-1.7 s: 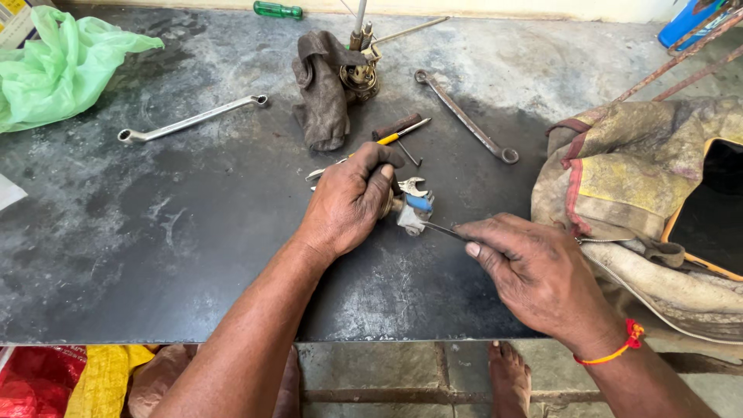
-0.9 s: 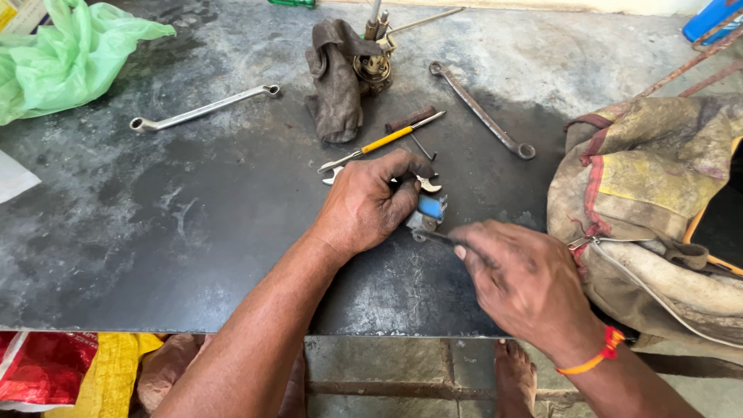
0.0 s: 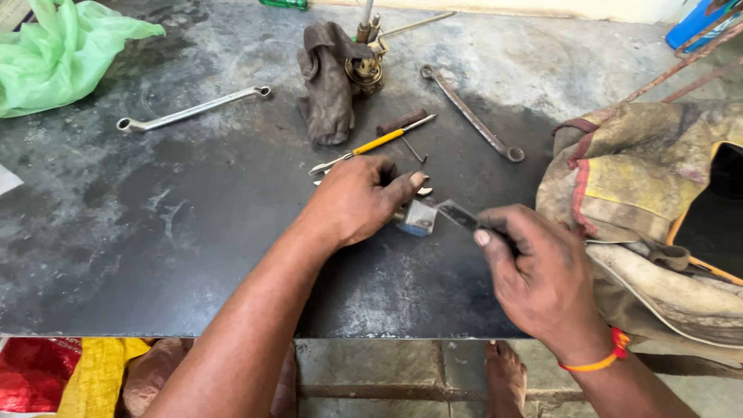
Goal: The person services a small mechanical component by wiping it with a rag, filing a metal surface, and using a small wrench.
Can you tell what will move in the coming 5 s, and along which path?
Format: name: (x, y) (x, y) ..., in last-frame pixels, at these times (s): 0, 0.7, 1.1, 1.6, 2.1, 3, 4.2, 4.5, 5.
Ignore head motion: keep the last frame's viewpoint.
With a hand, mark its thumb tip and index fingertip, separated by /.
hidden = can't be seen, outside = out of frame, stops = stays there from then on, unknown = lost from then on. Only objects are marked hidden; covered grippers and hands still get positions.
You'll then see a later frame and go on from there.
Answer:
small blue and metal mechanical component: (416, 217) (423, 210) (412, 218) (415, 215) (397, 219) stops
flat metal hacksaw blade: (470, 222) (444, 195) (479, 183) (461, 257) (462, 269) (444, 236) (434, 251) (429, 242) (430, 228)
left hand: (422, 182)/(395, 198) (409, 167)/(387, 185) (419, 185)/(393, 206) (430, 163)/(402, 151) (402, 156)/(402, 144) (401, 157)/(395, 134) (404, 157)/(389, 135) (401, 154)/(391, 143) (397, 152)/(388, 138)
right hand: (480, 235)/(483, 226) (460, 213)/(467, 209) (485, 191)/(492, 175) (439, 235)/(439, 215) (447, 242)/(454, 195) (440, 242)/(436, 199) (434, 269)/(438, 241) (427, 252)/(433, 228) (431, 242)/(438, 242)

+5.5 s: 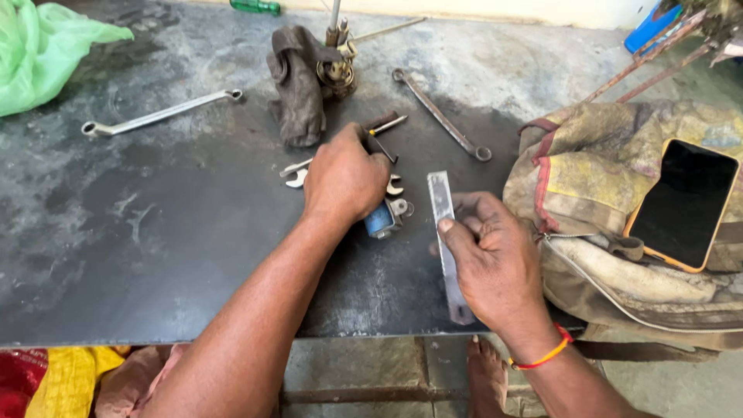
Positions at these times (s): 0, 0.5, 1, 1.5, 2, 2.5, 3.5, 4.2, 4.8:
flat metal hacksaw blade: (449, 247) (475, 211) (487, 207) (477, 183) (460, 167) (464, 162) (457, 170) stops
left hand: (376, 155)/(362, 140) (377, 170)/(370, 154) (403, 175)/(380, 159) (389, 168)/(385, 162) (388, 168)/(382, 167) (391, 166)/(385, 159) (388, 167)/(385, 163) (391, 174)/(385, 172) (388, 175)/(384, 171)
right hand: (433, 227)/(436, 211) (450, 230)/(474, 194) (444, 220)/(449, 209) (438, 190)/(447, 184) (408, 196)/(417, 188) (408, 193)/(412, 195) (410, 191)/(415, 185) (410, 198)/(413, 193) (408, 207)/(411, 203)

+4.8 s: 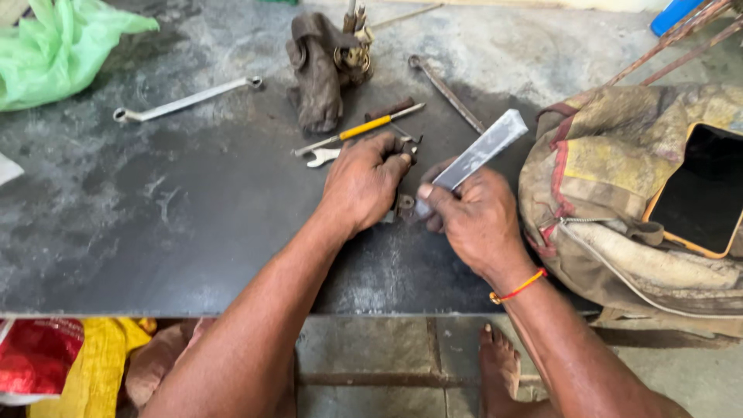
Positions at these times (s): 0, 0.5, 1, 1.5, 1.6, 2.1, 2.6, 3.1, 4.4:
flat metal hacksaw blade: (470, 161) (477, 163) (480, 163) (475, 165) (479, 168) (472, 166) (473, 167) (477, 203) (466, 243)
right hand: (423, 193)/(426, 189) (428, 183)/(430, 177) (430, 182)/(434, 178) (424, 187)/(426, 187) (430, 184)/(432, 184) (419, 185)/(422, 191) (433, 177)/(447, 167) (429, 188)/(442, 194) (429, 239)/(426, 225)

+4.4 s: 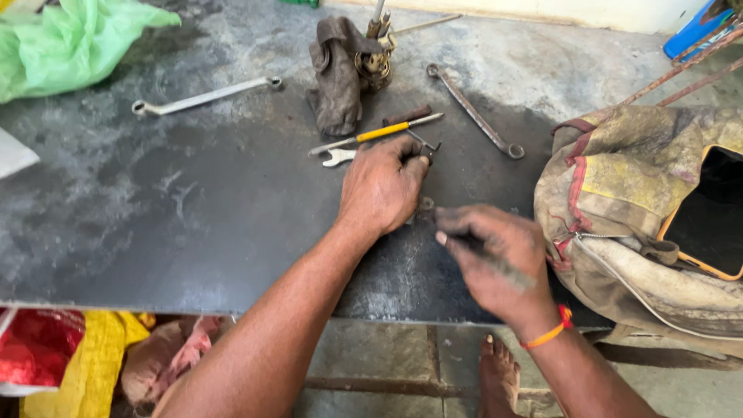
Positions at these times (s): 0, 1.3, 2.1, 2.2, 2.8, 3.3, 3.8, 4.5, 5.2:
flat metal hacksaw blade: (485, 252) (465, 275) (463, 288) (469, 279) (481, 279) (467, 276) (465, 285) (469, 283) (454, 280)

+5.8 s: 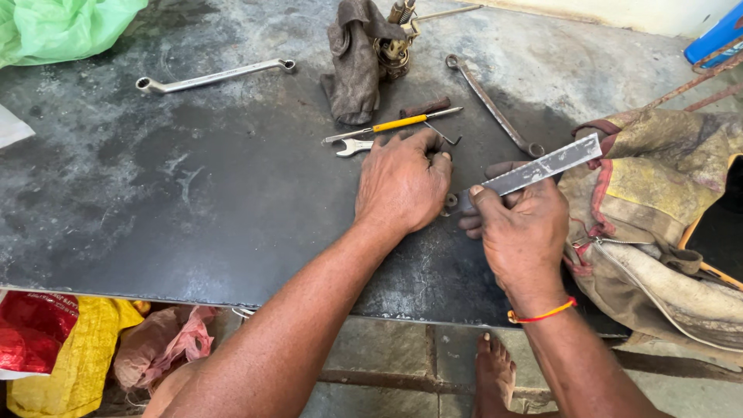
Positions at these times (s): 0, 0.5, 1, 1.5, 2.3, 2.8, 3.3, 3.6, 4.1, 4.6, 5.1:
small blue and metal mechanical component: (448, 203) (451, 201) (452, 197) (444, 203) (442, 209) (433, 210) (434, 205) (432, 213) (432, 209) (432, 212) (432, 205)
flat metal hacksaw blade: (529, 173) (538, 175) (535, 177) (528, 179) (560, 189) (552, 181) (541, 174) (534, 184) (540, 170) (531, 167) (535, 162)
left hand: (445, 156)/(436, 147) (446, 153)/(433, 143) (444, 150)/(431, 139) (441, 153)/(432, 144) (461, 163)/(436, 148) (445, 244)/(438, 175) (438, 236)/(439, 170) (437, 238)/(439, 169) (439, 238)/(439, 171) (434, 237)/(441, 168) (436, 234)/(439, 164)
right hand: (476, 189)/(491, 179) (480, 189)/(497, 179) (475, 195)/(489, 185) (475, 186)/(487, 177) (508, 190)/(519, 182) (497, 192)/(501, 186) (483, 193)/(478, 199) (476, 188)/(473, 194) (481, 186)/(480, 187) (477, 179)/(470, 185) (474, 182)/(474, 181)

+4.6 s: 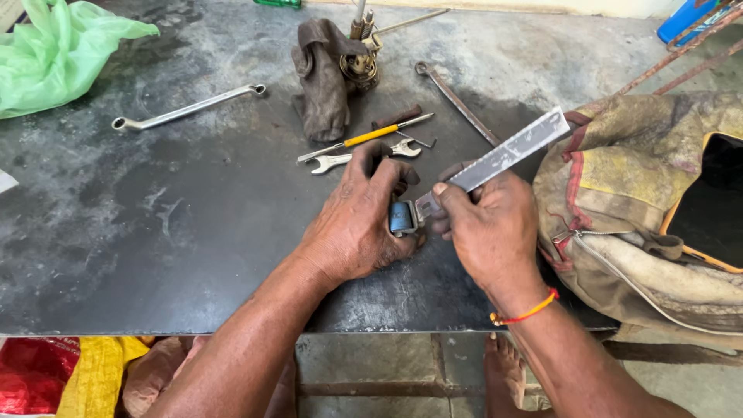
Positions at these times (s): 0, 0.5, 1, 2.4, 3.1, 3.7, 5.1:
flat metal hacksaw blade: (495, 163) (498, 157) (495, 172) (494, 174) (495, 169) (488, 156) (505, 270)
right hand: (443, 180)/(438, 186) (440, 183)/(441, 182) (443, 188)/(442, 184) (445, 193)/(445, 195) (443, 185)/(444, 183) (438, 181)/(435, 189) (449, 253)/(454, 238)

